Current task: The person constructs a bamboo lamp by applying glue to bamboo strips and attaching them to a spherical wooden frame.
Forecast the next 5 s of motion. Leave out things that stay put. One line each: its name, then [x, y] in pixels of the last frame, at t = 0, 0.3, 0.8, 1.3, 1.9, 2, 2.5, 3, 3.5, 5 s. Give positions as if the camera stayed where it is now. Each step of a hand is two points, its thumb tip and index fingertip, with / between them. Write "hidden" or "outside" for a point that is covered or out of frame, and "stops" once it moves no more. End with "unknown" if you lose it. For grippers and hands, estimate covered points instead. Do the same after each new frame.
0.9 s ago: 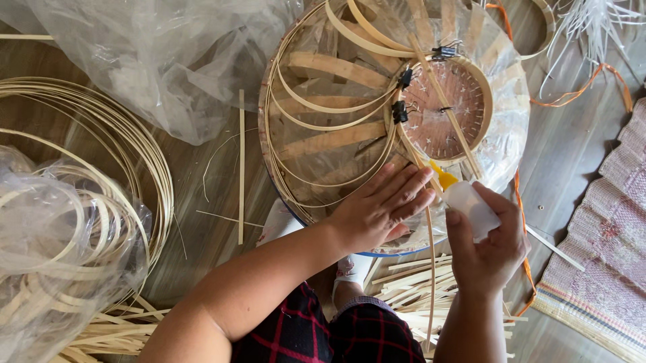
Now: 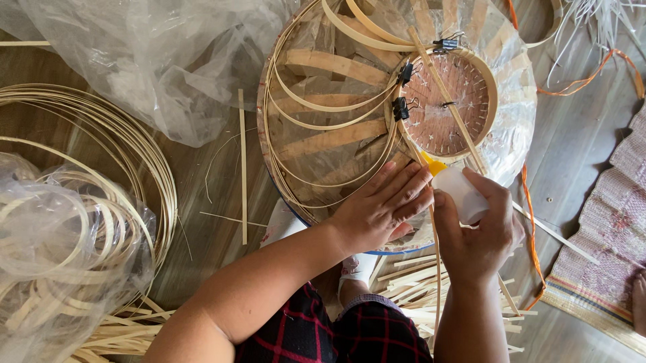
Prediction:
white glue bottle with yellow nozzle: [457, 192] [465, 201] [471, 205] [537, 227] [486, 247] [473, 245] [451, 250] stops
black binder clip: hidden hidden hidden hidden [475, 286] [475, 286] [476, 285] [520, 320] [568, 242] [456, 159]
long thin bamboo strip: [436, 237] [436, 238] [434, 237] [436, 234] [432, 227] [435, 232] [439, 243] [412, 244] [417, 232] hidden
left hand: [409, 228]/[431, 186] [411, 226]/[433, 186] [409, 229]/[433, 186] [414, 228]/[438, 189] [425, 228]/[445, 191] [428, 231]/[445, 192] [430, 237]/[442, 196] [404, 232]/[414, 186] [408, 232]/[427, 195] [429, 236]/[453, 213]
right hand: [440, 192]/[472, 178] [449, 200]/[478, 190] [449, 201]/[477, 191] [519, 233]/[533, 223] [460, 242]/[468, 241] [442, 235]/[456, 236] [465, 281]/[483, 278] [524, 318]/[519, 316] [540, 228]/[565, 225] [500, 226]/[531, 206]

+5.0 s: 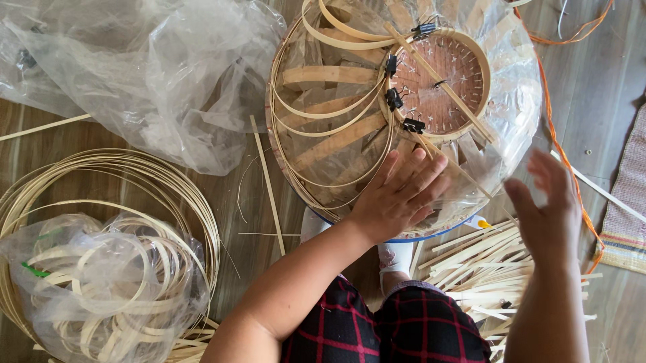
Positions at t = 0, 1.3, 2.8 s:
long thin bamboo strip: hidden [481, 196] [455, 192]
left hand: [430, 207]/[444, 178] [332, 214]/[338, 199] [331, 190]/[313, 178]
right hand: [501, 182]/[530, 155] [477, 321]/[463, 286] [359, 222]/[344, 211]

